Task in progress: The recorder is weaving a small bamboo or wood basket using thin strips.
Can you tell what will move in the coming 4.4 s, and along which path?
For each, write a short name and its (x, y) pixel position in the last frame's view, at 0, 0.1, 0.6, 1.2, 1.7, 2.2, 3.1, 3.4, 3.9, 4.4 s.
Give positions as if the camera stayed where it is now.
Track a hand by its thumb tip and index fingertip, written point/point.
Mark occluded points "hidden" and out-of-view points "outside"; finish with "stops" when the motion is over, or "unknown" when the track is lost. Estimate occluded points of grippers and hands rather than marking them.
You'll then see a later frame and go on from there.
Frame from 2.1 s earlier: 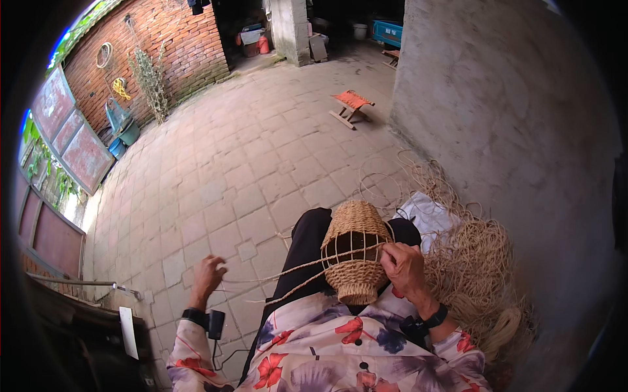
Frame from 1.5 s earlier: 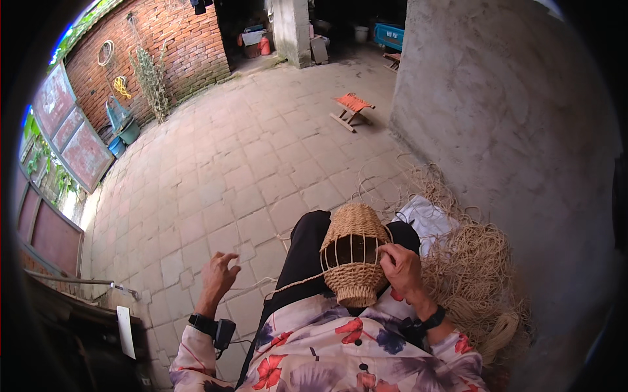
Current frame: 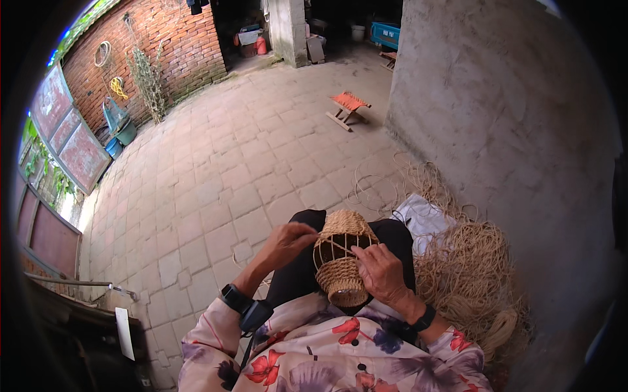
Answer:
thin tan weaving strand: (329, 242) (339, 230) (311, 209) (326, 241) (341, 247) (348, 214) (328, 207) (336, 249) (349, 252) (322, 246)
left hand: (314, 237)/(315, 235) (328, 220)/(327, 215) (343, 242)/(355, 219) (304, 248)/(303, 244) (324, 253)/(325, 254) (332, 222)/(332, 226) (344, 242)/(339, 233) (312, 257)/(312, 248) (322, 263)/(329, 257) (291, 243)/(291, 239)
right hand: (361, 264)/(359, 248) (354, 272)/(353, 249) (348, 269)/(350, 258) (357, 243)/(358, 230) (377, 252)/(381, 247) (353, 274)/(348, 255) (353, 270)/(353, 261) (385, 248)/(384, 241) (389, 224)/(388, 228) (467, 237)/(463, 239)

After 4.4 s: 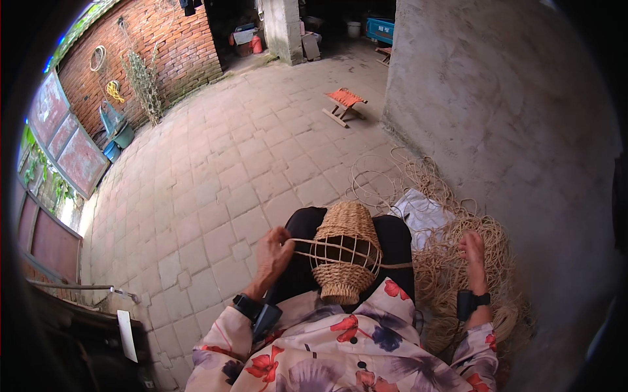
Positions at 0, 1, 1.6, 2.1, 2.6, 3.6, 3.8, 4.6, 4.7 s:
thin tan weaving strand: (319, 243) (344, 247) (302, 248) (343, 251) (342, 247) (285, 246) (292, 249) (291, 276) (296, 275)
left hand: (288, 240)/(288, 236) (322, 250)/(325, 236) (278, 252)/(275, 238) (320, 255)/(319, 252) (321, 255)/(321, 248) (224, 242)/(224, 241) (269, 243)/(269, 235) (246, 253)/(246, 243) (288, 256)/(292, 248)
right hand: (466, 232)/(463, 234) (354, 250)/(362, 254) (371, 235)/(377, 228) (391, 240)/(393, 238) (392, 247)/(392, 244) (393, 246)/(396, 241) (393, 247)/(395, 241) (361, 242)/(360, 235) (344, 252)/(338, 245)

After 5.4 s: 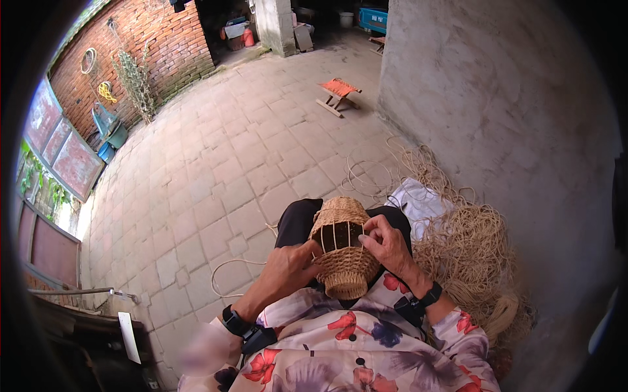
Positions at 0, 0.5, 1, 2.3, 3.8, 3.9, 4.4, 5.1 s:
thin tan weaving strand: (245, 262) (330, 223) (287, 219) (352, 231) (339, 231) (343, 234) (339, 231) (301, 226)
left hand: (320, 263)/(314, 254) (312, 221)/(311, 214) (334, 234)/(342, 215) (335, 241)/(333, 229) (330, 234)/(340, 223) (330, 237)/(340, 225) (319, 234)/(320, 225) (295, 243)/(294, 225)
right hand: (362, 239)/(368, 230) (349, 237)/(349, 232) (347, 248)/(344, 245) (373, 246)/(372, 245) (350, 236)/(349, 230) (357, 231)/(358, 226) (373, 236)/(374, 229) (373, 239)/(372, 233)

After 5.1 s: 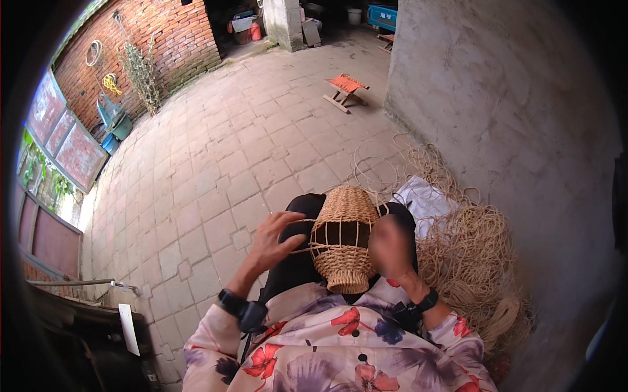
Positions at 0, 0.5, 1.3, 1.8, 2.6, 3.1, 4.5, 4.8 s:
thin tan weaving strand: (306, 221) (290, 225) (300, 225) (268, 224) (333, 227) (337, 220) (364, 219) (357, 219)
left hand: (301, 238)/(300, 220) (250, 232)/(243, 227) (280, 227)/(279, 210) (198, 235)/(198, 238) (328, 262)/(325, 253) (318, 219)/(320, 211) (338, 228)/(343, 219) (339, 230)/(343, 217)
right hand: (378, 236)/(379, 230) (381, 236)/(380, 232) (385, 234)/(384, 230) (383, 236)/(382, 233) (383, 247)/(386, 245) (359, 231)/(363, 227) (379, 220)/(381, 215) (373, 231)/(375, 226)

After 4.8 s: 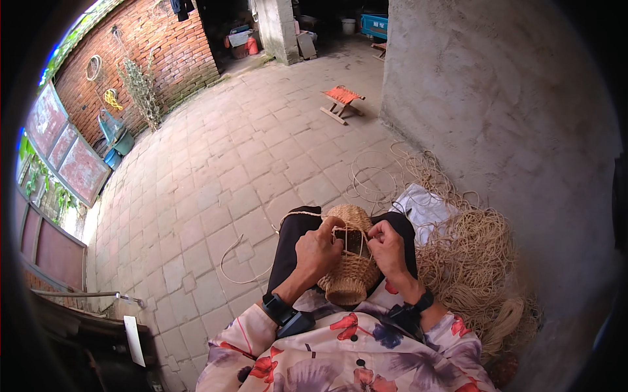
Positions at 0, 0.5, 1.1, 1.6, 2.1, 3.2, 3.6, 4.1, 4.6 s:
thin tan weaving strand: (353, 228) (355, 237) (312, 235) (348, 231) (350, 244) (332, 233) (338, 225) (354, 229) (351, 231)
left hand: (336, 240)/(340, 227) (337, 246)/(333, 229) (300, 245)/(303, 248) (327, 243)/(331, 237) (331, 238)/(334, 234) (318, 241)/(318, 245) (323, 239)/(323, 241) (332, 242)/(330, 239) (328, 238)/(327, 234)
right hand: (370, 239)/(372, 234) (372, 247)/(373, 246) (382, 248)/(382, 245) (382, 249)/(382, 248) (383, 249)/(381, 245) (387, 250)/(385, 248) (385, 248)/(385, 245) (365, 241)/(370, 235) (365, 242)/(367, 237)

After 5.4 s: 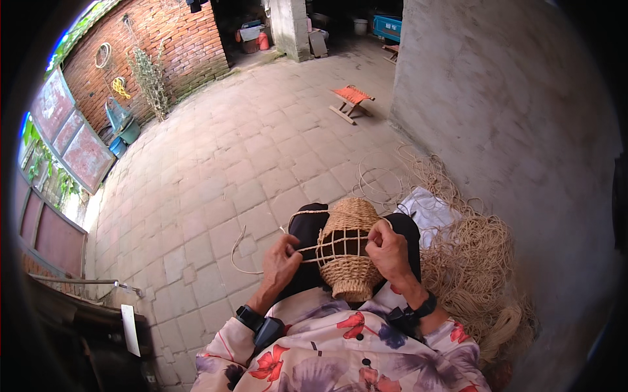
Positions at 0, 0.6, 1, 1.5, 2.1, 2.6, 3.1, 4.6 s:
thin tan weaving strand: (314, 248) (301, 244) (339, 235) (304, 237) (292, 278) (307, 262) (313, 255) (344, 233)
left hand: (296, 253)/(295, 243) (280, 250)/(279, 249) (323, 244)/(323, 240) (292, 248)/(291, 235) (237, 262)/(234, 253) (297, 269)/(297, 259) (316, 258)/(311, 238) (342, 242)/(335, 224)
right hand: (371, 242)/(373, 236) (370, 241)/(376, 238) (369, 242)/(376, 240) (369, 242)/(376, 240) (374, 241)/(379, 238) (380, 239)/(384, 236) (388, 249)/(389, 247) (351, 236)/(353, 228)

